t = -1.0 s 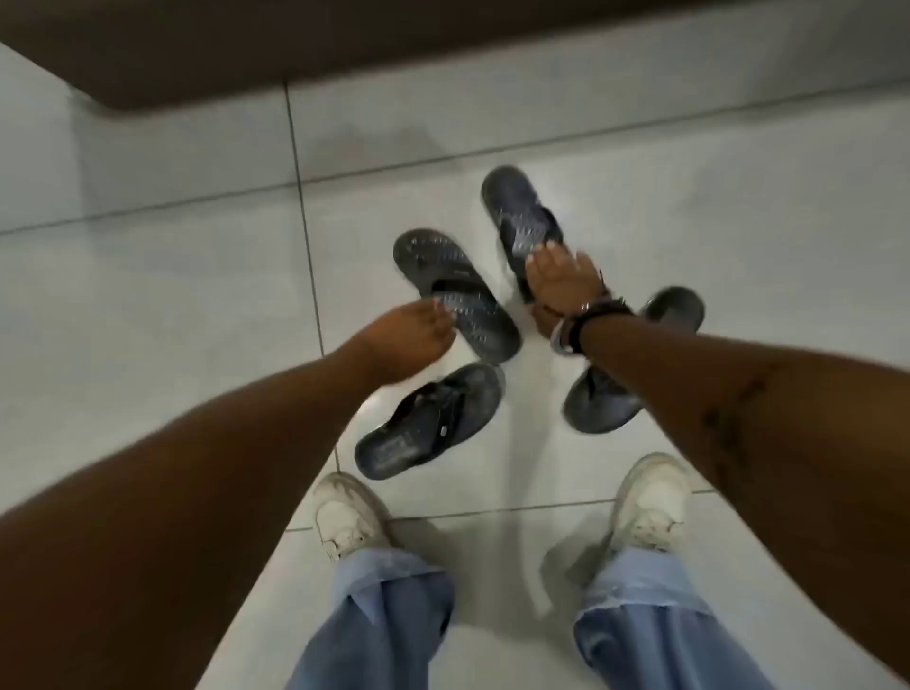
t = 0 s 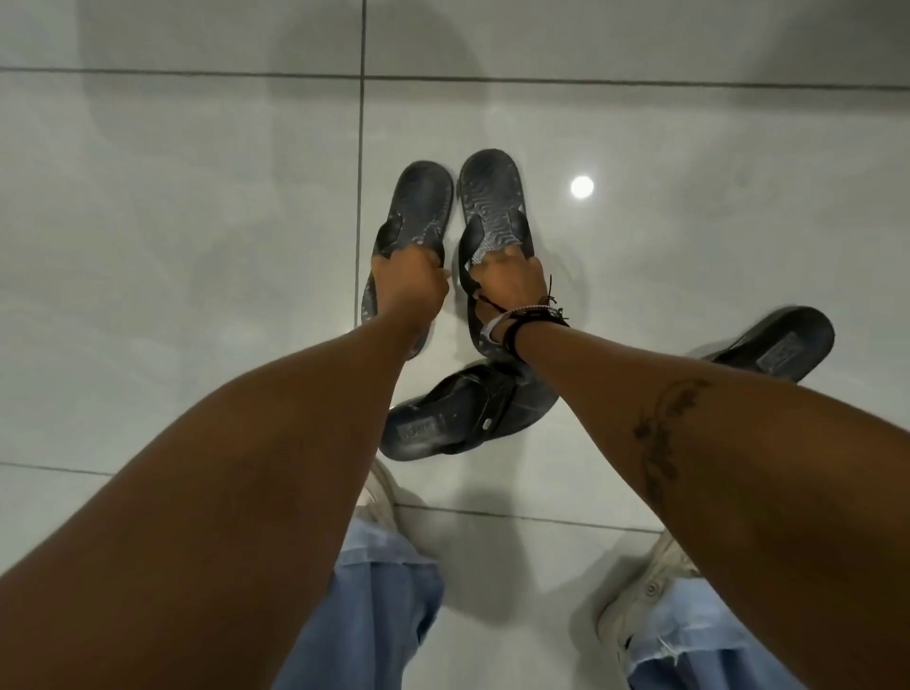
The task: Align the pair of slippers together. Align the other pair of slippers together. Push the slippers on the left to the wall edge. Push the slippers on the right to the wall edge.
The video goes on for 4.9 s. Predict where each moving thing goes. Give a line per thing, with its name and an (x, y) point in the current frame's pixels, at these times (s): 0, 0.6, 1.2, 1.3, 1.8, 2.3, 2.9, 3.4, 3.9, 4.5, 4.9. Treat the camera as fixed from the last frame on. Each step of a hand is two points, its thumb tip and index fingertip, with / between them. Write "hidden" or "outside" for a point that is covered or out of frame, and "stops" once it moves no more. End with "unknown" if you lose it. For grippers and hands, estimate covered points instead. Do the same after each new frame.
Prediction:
dark patterned flip-flop: (408, 258) (410, 261) (410, 261) (410, 261) (410, 261) (411, 257) (401, 261) (309, 175) (320, 181) stops
dark patterned flip-flop: (498, 252) (497, 255) (497, 255) (497, 255) (497, 255) (497, 255) (475, 257) (378, 171) (390, 184) (397, 179) (397, 179)
black flip-flop with heel logo: (469, 410) (468, 402) (645, 432) (671, 382) (688, 356) (676, 353) stops
black flip-flop with heel logo: (742, 374) (735, 384) (808, 391) (828, 379) (794, 357) (782, 345) (782, 345) (782, 345) (782, 345) (786, 354) (786, 355)
left hand: (437, 265)/(434, 274) (483, 379)/(451, 372) (726, 459)/(709, 468) (745, 415)/(733, 423) (732, 359)/(729, 369) (476, 247)/(436, 264) (448, 233)/(432, 244) (347, 136)/(329, 139) (372, 143)/(344, 158) (569, 236)/(543, 192) (584, 285)/(555, 243)
right hand: (483, 291)/(478, 276) (687, 398)/(714, 401) (814, 437)/(815, 458) (832, 425)/(841, 447) (775, 399)/(768, 387) (566, 299)/(574, 278) (527, 295)/(536, 259) (529, 329)/(530, 240) (528, 332)/(531, 242) (719, 346)/(743, 354) (734, 364)/(741, 372)

